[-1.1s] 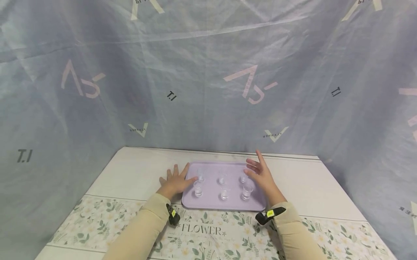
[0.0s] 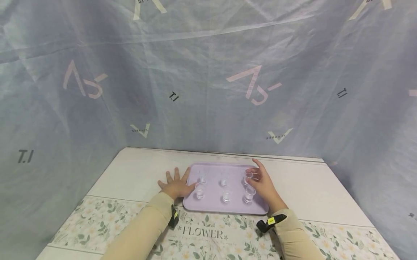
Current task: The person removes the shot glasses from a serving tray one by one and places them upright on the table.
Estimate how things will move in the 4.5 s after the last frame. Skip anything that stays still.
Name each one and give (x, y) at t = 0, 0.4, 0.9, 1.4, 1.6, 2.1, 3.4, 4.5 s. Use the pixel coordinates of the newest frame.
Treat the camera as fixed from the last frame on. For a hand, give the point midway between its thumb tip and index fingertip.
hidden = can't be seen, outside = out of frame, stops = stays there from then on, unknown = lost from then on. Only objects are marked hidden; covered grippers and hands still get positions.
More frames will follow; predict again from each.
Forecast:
clear shot glass: (248, 178) (248, 178) (251, 177) (258, 172) (260, 172) (267, 173) (272, 178) (271, 178)
right hand: (251, 170) (252, 167) (254, 164) (261, 160) (263, 160) (269, 162) (275, 166) (274, 169)

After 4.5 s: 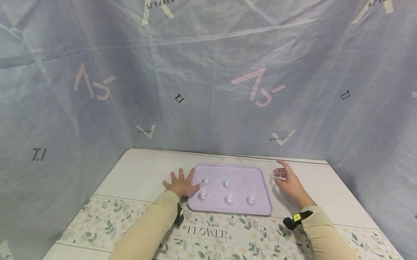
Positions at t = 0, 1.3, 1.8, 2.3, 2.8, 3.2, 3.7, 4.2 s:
clear shot glass: (252, 196) (252, 196) (252, 196) (252, 196) (253, 196) (254, 195) (256, 194) (262, 193)
right hand: (278, 170) (270, 164) (263, 175) (257, 186) (254, 189) (254, 190) (258, 186) (265, 182)

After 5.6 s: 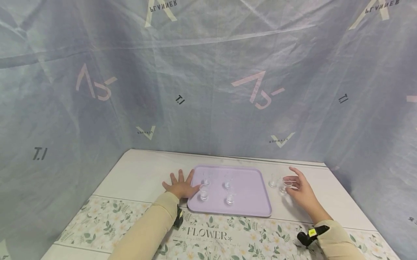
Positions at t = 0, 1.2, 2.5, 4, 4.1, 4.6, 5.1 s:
right hand: (289, 177) (292, 174) (283, 164) (241, 178) (240, 180) (232, 188) (231, 189)

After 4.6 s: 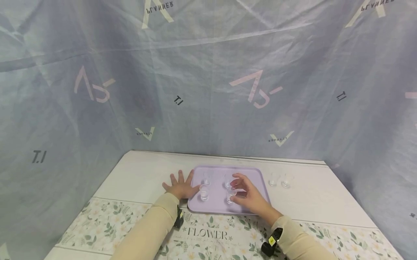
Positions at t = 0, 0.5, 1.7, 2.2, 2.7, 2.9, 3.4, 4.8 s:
clear shot glass: (230, 197) (230, 196) (242, 194) (251, 193) (261, 192) (264, 191) (271, 190) (277, 192)
right hand: (232, 188) (231, 189) (244, 183) (254, 181) (264, 181) (267, 181) (274, 180) (280, 181)

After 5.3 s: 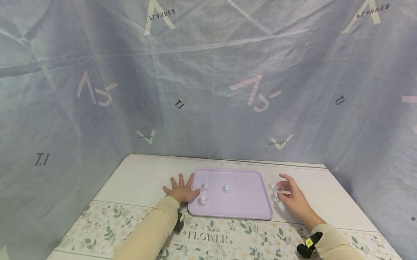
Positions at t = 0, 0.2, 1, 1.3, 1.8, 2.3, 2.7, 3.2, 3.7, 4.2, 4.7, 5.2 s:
clear shot glass: (227, 185) (227, 185) (227, 185) (227, 185) (227, 185) (228, 184) (229, 184) (230, 183) (238, 183) (246, 182) (259, 180) (272, 179)
right hand: (280, 184) (280, 184) (258, 170) (245, 170) (233, 174) (229, 177) (230, 176) (232, 174) (238, 174) (246, 173) (259, 170) (272, 169)

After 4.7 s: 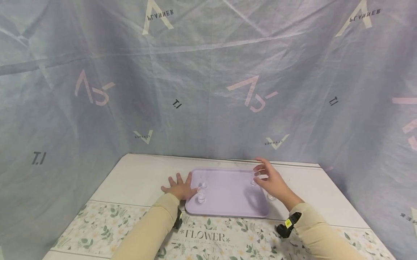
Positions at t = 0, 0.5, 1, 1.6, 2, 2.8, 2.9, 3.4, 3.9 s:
clear shot glass: (255, 179) (268, 177) (276, 179) (284, 183) (289, 186) (289, 192) stops
right hand: (255, 169) (268, 168) (276, 169) (283, 173) (290, 175) (291, 184) (291, 185) (290, 185) (290, 175)

